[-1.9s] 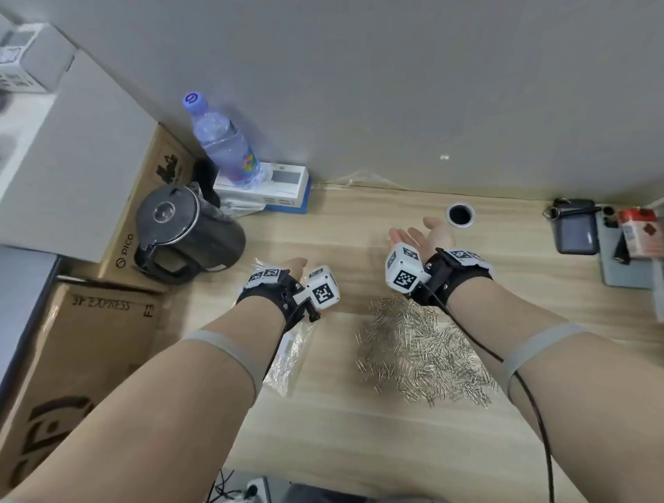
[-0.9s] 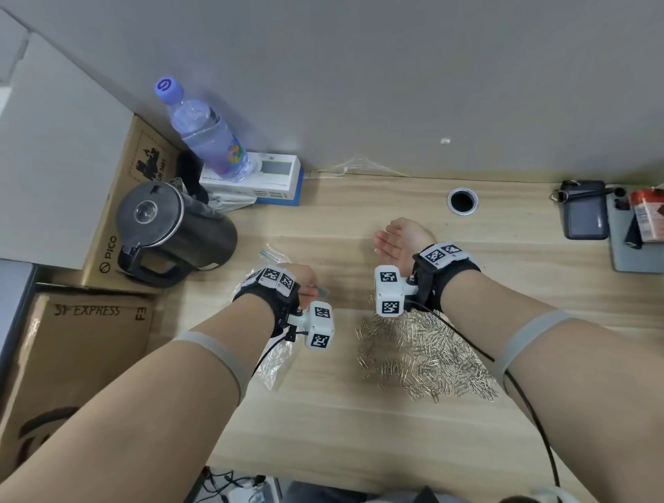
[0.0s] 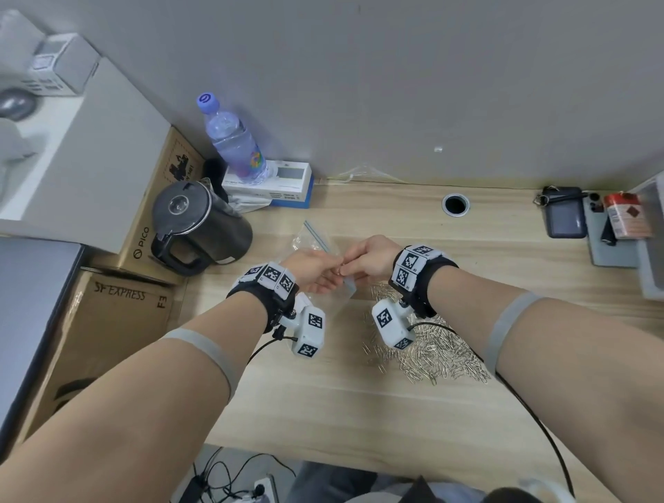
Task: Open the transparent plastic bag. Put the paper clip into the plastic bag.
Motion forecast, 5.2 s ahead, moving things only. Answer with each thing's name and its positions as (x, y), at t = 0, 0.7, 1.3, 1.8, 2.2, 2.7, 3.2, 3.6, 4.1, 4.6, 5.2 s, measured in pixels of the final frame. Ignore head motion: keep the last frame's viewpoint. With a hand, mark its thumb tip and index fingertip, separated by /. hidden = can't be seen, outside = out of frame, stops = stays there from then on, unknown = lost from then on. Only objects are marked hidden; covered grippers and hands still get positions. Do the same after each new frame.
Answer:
transparent zip plastic bag: (322, 268) (332, 279) (333, 278) (325, 268) (319, 258) (339, 264) (339, 259) (343, 264) (337, 261) (336, 263) (336, 278)
left hand: (343, 261)/(343, 273) (321, 285)/(319, 283) (328, 292)/(319, 292) (293, 262)/(285, 270) (314, 259)/(304, 268) (337, 274)/(322, 281) (354, 281)/(337, 247) (344, 310)/(328, 221) (334, 296)/(325, 239) (334, 296)/(315, 219) (339, 314)/(333, 244)
right hand: (342, 274)/(343, 267) (359, 278)/(359, 282) (339, 266)/(346, 262) (353, 268)/(366, 266) (336, 259)/(335, 253) (340, 267)/(343, 258) (343, 252)/(333, 250) (337, 254)/(330, 251) (342, 261)/(329, 261) (344, 248)/(329, 251) (362, 258)/(372, 255)

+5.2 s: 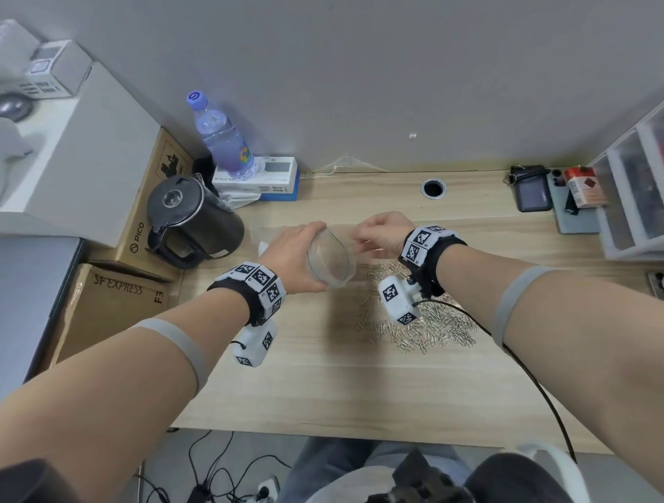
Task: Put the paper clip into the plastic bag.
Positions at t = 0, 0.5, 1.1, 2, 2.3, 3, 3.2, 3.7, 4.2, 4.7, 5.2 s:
transparent zip plastic bag: (326, 257) (329, 284) (331, 291) (343, 290) (347, 287) (363, 284) (359, 284) (352, 285) (346, 288) (337, 285) (319, 285)
pile of metal paper clips: (421, 316) (402, 296) (393, 297) (386, 303) (388, 301) (402, 311) (402, 311) (402, 311) (396, 301) (388, 300) (383, 305)
left hand: (331, 289)/(321, 226) (333, 312)/(329, 253) (336, 320)/(329, 260) (350, 317)/(341, 259) (353, 314)/(344, 256) (369, 309)/(362, 251) (367, 306)/(361, 257) (357, 307)/(356, 269) (341, 308)/(344, 269) (334, 303)/(338, 268) (315, 303)/(321, 268)
right hand: (349, 235)/(357, 233) (416, 328)/(434, 268) (395, 321)/(410, 268) (386, 303)/(380, 277) (400, 295)/(389, 287) (363, 273)/(366, 268) (353, 274)/(351, 270) (370, 279)/(359, 276) (412, 261)/(430, 238) (397, 284)/(391, 268) (378, 276)/(373, 250)

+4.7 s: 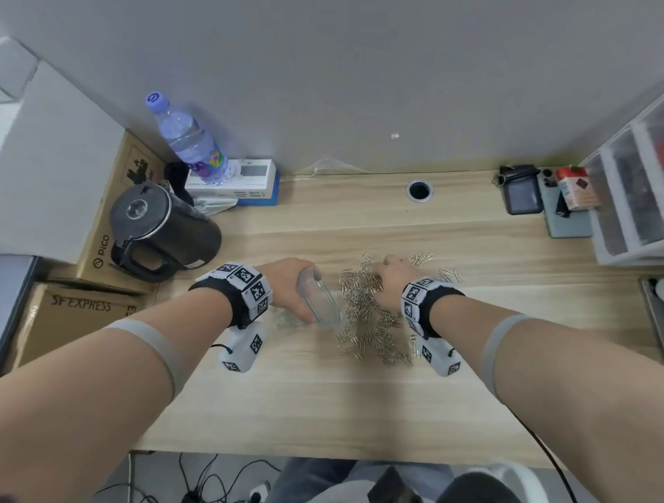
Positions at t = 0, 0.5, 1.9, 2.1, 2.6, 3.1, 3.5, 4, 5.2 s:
transparent zip plastic bag: (316, 298) (298, 299) (308, 319) (310, 318) (312, 318) (312, 316) (313, 315) (318, 316) (319, 314)
pile of metal paper clips: (371, 311) (367, 317) (373, 330) (371, 320) (367, 323) (362, 327) (365, 328) (382, 334) (390, 329)
left hand: (313, 318)/(318, 279) (293, 318)/(301, 279) (306, 340)/(309, 297) (308, 339)/(311, 296) (309, 337)/(311, 296) (311, 337)/(313, 293) (312, 336)/(316, 293) (317, 338)/(321, 292) (310, 329)/(320, 292)
right hand: (381, 294)/(375, 277) (361, 286)/(357, 257) (374, 327)/(366, 303) (381, 338)/(375, 278) (373, 340)/(366, 291) (363, 329)/(357, 303) (380, 320)/(362, 311) (373, 311)/(366, 306) (400, 277)/(407, 255)

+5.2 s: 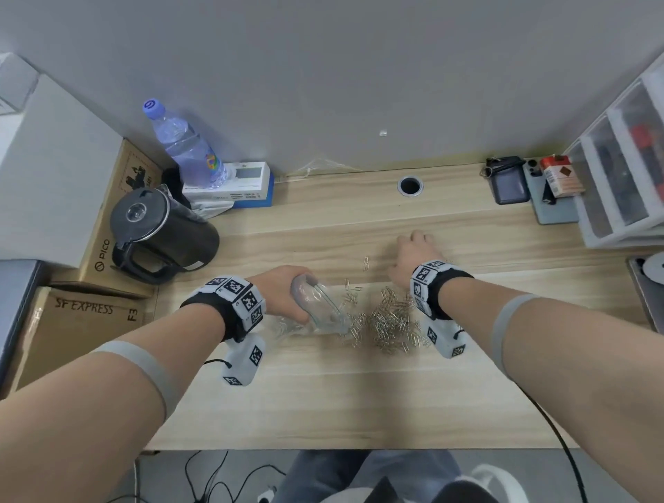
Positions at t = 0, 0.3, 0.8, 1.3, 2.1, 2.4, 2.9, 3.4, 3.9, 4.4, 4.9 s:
transparent zip plastic bag: (316, 307) (315, 307) (322, 301) (323, 308) (323, 314) (321, 318) (316, 327) (312, 333) stops
pile of metal paper clips: (389, 319) (389, 319) (385, 323) (383, 322) (381, 322) (376, 322) (376, 323) (375, 329) (363, 326) (357, 325) (355, 322)
left hand: (308, 321)/(317, 286) (307, 320)/(317, 286) (312, 316)/(323, 281) (317, 325)/(327, 290) (313, 329)/(324, 294) (310, 336)/(322, 299) (307, 344)/(318, 306) (302, 353)/(314, 312) (307, 361)/(316, 307) (308, 359)/(313, 305) (313, 359)/(316, 303)
right hand: (395, 269)/(401, 248) (395, 274)/(404, 255) (393, 284)/(399, 277) (399, 293)/(409, 277) (416, 310)/(442, 296) (390, 316)/(406, 297) (416, 319)/(442, 312) (405, 367)/(417, 310) (387, 346)/(388, 303) (359, 351)/(372, 297) (359, 336)/(365, 300)

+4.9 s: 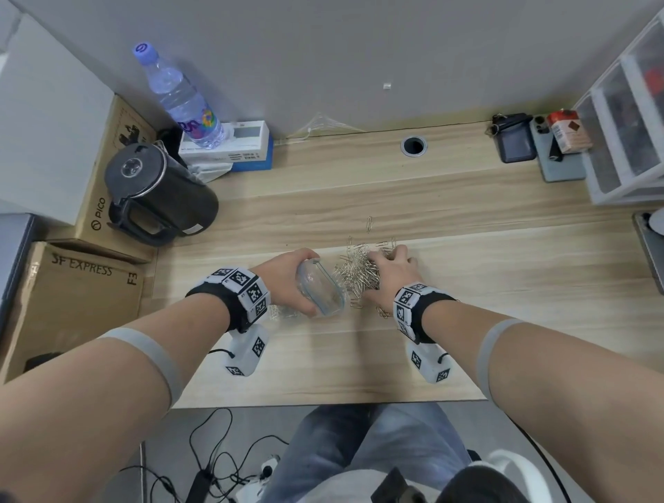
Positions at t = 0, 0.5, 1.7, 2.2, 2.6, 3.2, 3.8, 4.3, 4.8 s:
transparent zip plastic bag: (317, 288) (320, 284) (319, 276) (298, 269) (294, 267) (297, 277) (298, 282) (296, 283) (303, 278)
pile of metal paper clips: (360, 273) (364, 271) (375, 232) (375, 232) (351, 239) (369, 239) (382, 248) (375, 285) (381, 279)
left hand: (317, 313)/(319, 261) (320, 307)/(321, 259) (312, 296)/(316, 257) (287, 283)/(296, 247) (283, 281)/(291, 246) (290, 292)/(293, 257) (290, 300)/(295, 262) (291, 301)/(295, 261) (295, 290)/(302, 254)
right hand: (363, 295)/(369, 260) (384, 281)/(374, 274) (333, 265)/(319, 260) (357, 242)/(362, 221) (342, 266)/(344, 257) (348, 288)/(337, 281) (352, 304)/(342, 294) (357, 272)/(344, 264) (369, 261)/(367, 258)

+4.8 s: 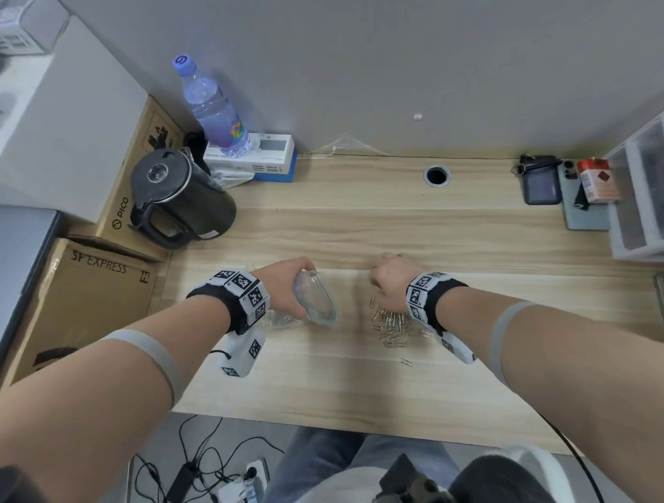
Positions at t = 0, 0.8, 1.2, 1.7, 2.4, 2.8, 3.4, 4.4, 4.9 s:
transparent zip plastic bag: (312, 300) (325, 300) (327, 302) (328, 304) (331, 304) (331, 303) (322, 304) (333, 306) (334, 311)
pile of metal paper clips: (392, 322) (392, 311) (387, 315) (384, 316) (386, 322) (394, 323) (415, 283) (415, 283) (399, 321)
left hand: (303, 312)/(313, 275) (316, 313)/(329, 273) (317, 316)/(330, 276) (321, 320)/(332, 280) (326, 319)/(335, 279) (323, 319)/(335, 274) (315, 321)/(334, 286) (322, 320)/(340, 287) (324, 324)/(338, 286)
right hand: (379, 290)/(378, 285) (396, 345)/(386, 283) (388, 332)/(378, 295) (386, 341)/(370, 299) (391, 318)/(381, 313) (391, 303)/(383, 303) (336, 309)/(323, 306) (416, 299)/(401, 295) (446, 329)/(426, 297)

